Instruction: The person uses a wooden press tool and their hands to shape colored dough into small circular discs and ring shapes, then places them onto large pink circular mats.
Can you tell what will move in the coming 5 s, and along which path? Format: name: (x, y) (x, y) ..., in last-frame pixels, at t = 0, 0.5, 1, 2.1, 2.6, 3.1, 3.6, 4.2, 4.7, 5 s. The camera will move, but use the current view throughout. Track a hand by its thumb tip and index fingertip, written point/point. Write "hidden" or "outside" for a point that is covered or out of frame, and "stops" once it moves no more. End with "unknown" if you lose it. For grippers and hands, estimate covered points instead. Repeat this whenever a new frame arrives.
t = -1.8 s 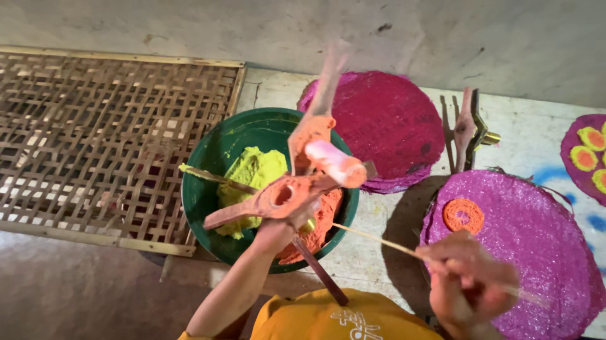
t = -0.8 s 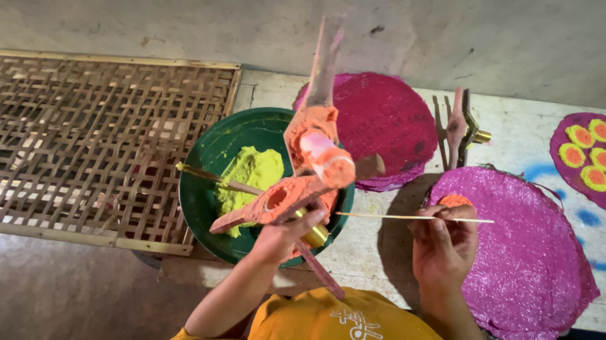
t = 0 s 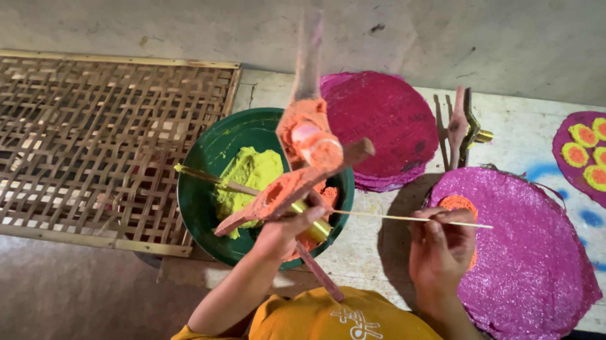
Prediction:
wooden dough press with brass nozzle: (295, 175) (300, 192) (323, 188) (167, 246) (225, 219) (302, 201) (285, 212) (268, 189) (220, 186) (221, 184)
thin bamboo skewer: (412, 218) (461, 229) (357, 256) stops
wooden spatula with orange dough: (318, 270) (318, 270) (318, 270) (318, 270) (318, 270) (318, 270) (318, 270) (318, 270) (311, 213) (316, 204)
thin orange ring mold: hidden hidden hidden (464, 183) (499, 190) (519, 211) stops
orange dough ring: (457, 207) (457, 207) (457, 207) (457, 207) (500, 213) (492, 208) (525, 215) (240, 231) hidden hidden
left hand: (322, 212)/(316, 199) (319, 211)/(308, 191) (336, 219)/(342, 190) (180, 245)/(168, 231) (253, 208)/(244, 195) (341, 227)/(333, 213) (321, 226)/(311, 214) (277, 203)/(263, 179) (236, 195)/(219, 184) (235, 193)/(223, 183)
right hand: (432, 224)/(441, 222) (452, 225)/(460, 219) (381, 225)/(364, 199) (444, 203)/(463, 177) (454, 208)/(504, 180) (437, 212)/(444, 183) (472, 214)/(465, 210) (296, 231)/(275, 178) (328, 233)/(317, 223) (341, 214)/(341, 209)

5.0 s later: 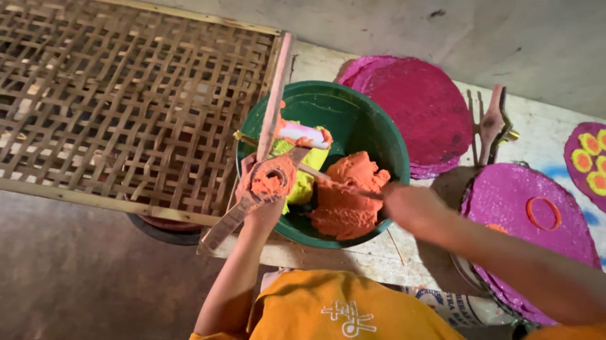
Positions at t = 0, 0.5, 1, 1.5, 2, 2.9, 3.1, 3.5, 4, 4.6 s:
wooden dough press with brass nozzle: (275, 162) (274, 166) (275, 165) (287, 164) (331, 171) (334, 136) (345, 147) (340, 171) (336, 162) (333, 171)
wooden spatula with orange dough: (360, 193) (360, 207) (371, 228) (408, 204) (411, 211) (398, 209) (447, 195) (507, 206) (503, 169) (475, 207)
left hand: (289, 174)/(276, 162) (285, 171)/(262, 154) (287, 176)/(267, 158) (291, 183)/(280, 154) (331, 197)/(323, 169) (345, 149)/(332, 122) (347, 159)/(337, 126) (346, 197)/(347, 173) (351, 188)/(346, 155) (343, 181)/(339, 158)
right hand: (390, 206)/(387, 200) (373, 214)/(360, 207) (402, 235)/(383, 231) (443, 210)/(412, 199) (421, 222)/(402, 200) (397, 221)/(391, 198) (440, 194)/(427, 185) (412, 213)/(395, 194) (402, 187)/(392, 178) (379, 206)/(372, 191)

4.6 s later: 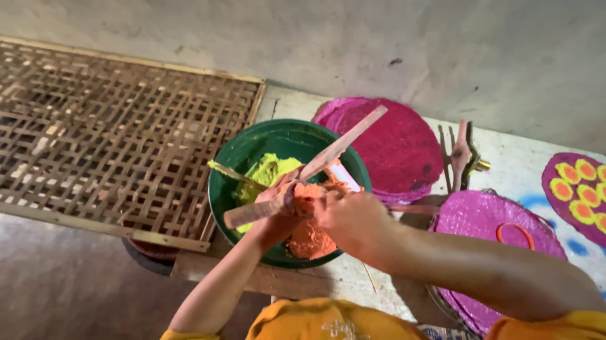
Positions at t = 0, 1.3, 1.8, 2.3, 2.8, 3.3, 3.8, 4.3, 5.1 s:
wooden dough press with brass nozzle: (301, 187) (267, 151) (264, 144) (272, 155) (226, 139) (269, 175) (461, 274) (532, 316) outside
wooden spatula with orange dough: (402, 208) (333, 208) (352, 177) (375, 142) (338, 212) (364, 222) stops
left hand: (310, 196)/(307, 176) (282, 164)/(270, 147) (266, 166)/(272, 152) (267, 198)/(274, 176) (255, 179)/(249, 154) (275, 218)/(277, 199) (415, 289)/(418, 263) (545, 337)/(535, 326) (417, 224)/(412, 213)
right hand: (336, 215)/(330, 202) (342, 215)/(336, 199) (362, 194)/(358, 181) (384, 153)/(373, 133) (348, 222)/(341, 196) (342, 209)/(332, 196) (538, 313)/(527, 289) outside/(591, 299) outside/(597, 331)

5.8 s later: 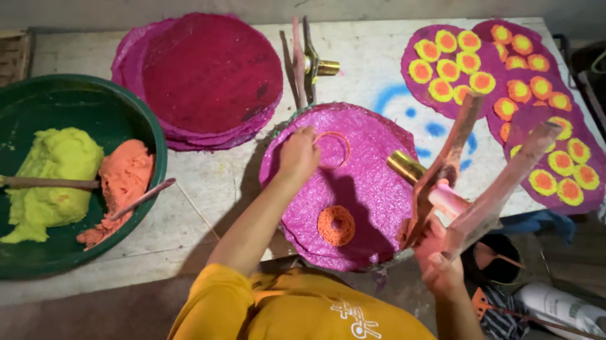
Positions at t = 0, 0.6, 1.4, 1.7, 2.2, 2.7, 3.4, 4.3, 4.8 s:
wooden dough press with brass nozzle: (454, 203) (365, 195) (323, 170) (318, 177) (318, 170) (374, 183) (406, 173) (312, 142) (307, 131)
thin orange ring mold: (331, 150) (297, 191) (297, 191) (297, 191) (297, 191) (297, 191) (296, 153) (300, 159) (300, 159)
left hand: (317, 145)/(314, 137) (288, 157)/(291, 135) (229, 134)/(249, 129) (232, 133)/(247, 144) (232, 121)/(254, 126) (282, 143)/(307, 138) (300, 180)/(293, 119) (226, 94)/(250, 107) (228, 79)/(247, 96)
right hand: (433, 256)/(421, 210) (402, 235)/(362, 221) (365, 174)/(367, 211) (350, 181)/(366, 221) (347, 182)/(350, 197) (410, 197)/(407, 220) (453, 203)/(400, 203) (340, 141)/(353, 176) (333, 139)/(339, 162)

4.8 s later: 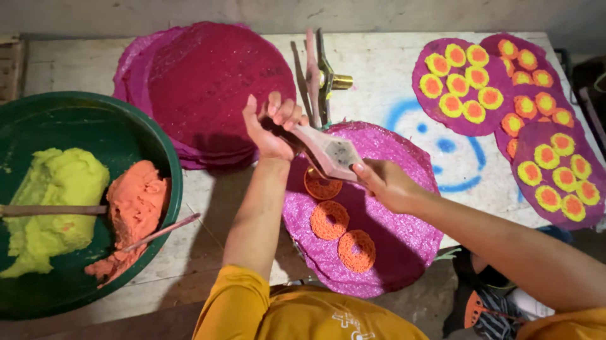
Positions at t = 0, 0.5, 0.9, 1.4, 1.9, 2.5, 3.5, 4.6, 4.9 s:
wooden dough press with brass nozzle: (331, 154) (401, 151) (448, 173) (432, 177) (363, 136) (361, 135) (465, 191) outside outside
thin orange ring mold: (323, 182) (319, 182) (330, 171) (355, 162) (355, 162) (355, 162) (349, 158) (378, 196) (378, 196)
left hand: (251, 98)/(271, 116) (328, 156)/(322, 148) (339, 187)/(317, 140) (385, 137)/(376, 111) (289, 81)/(319, 86) (289, 82)/(311, 103) (351, 176)/(338, 130) outside outside
right hand: (360, 164)/(360, 185) (432, 164)/(419, 189) (480, 201)/(442, 210) (463, 201)/(433, 219) (393, 143)/(392, 165) (390, 141)/(385, 145) (485, 222)/(447, 232) outside outside

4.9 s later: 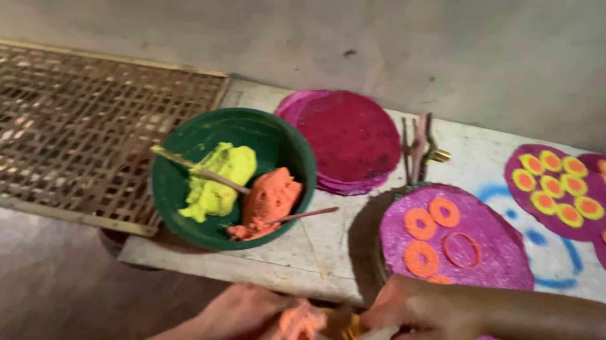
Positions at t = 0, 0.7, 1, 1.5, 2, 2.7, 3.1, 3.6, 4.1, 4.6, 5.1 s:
wooden dough press with brass nozzle: (317, 324) (171, 185) (187, 193) (188, 187) (208, 186) (201, 164) (205, 160) (221, 172) (204, 182) (211, 191) (186, 156)
wooden spatula with orange dough: (287, 219) (263, 220) (273, 189) (269, 226) (259, 199) (238, 172) (260, 187) (252, 188) (262, 182) (279, 196) (224, 207)
left hand: (291, 317)/(300, 302) (189, 203)/(186, 194) (206, 205)/(201, 196) (210, 188)/(186, 167) (214, 201)/(212, 179) (214, 183)/(196, 149) (221, 179)/(213, 153) (218, 189)/(207, 152) (206, 200)/(207, 191) (213, 209)/(214, 191) (196, 172)/(189, 151)
right hand: outside/(397, 331) (289, 228)/(281, 211) (295, 199)/(273, 193) (283, 225)/(266, 225) (273, 207)/(258, 197) (254, 194)/(242, 164) (263, 201)/(262, 186) (258, 192)/(257, 188) (263, 202)/(241, 185) (231, 213)/(225, 201) (242, 224)/(233, 204)

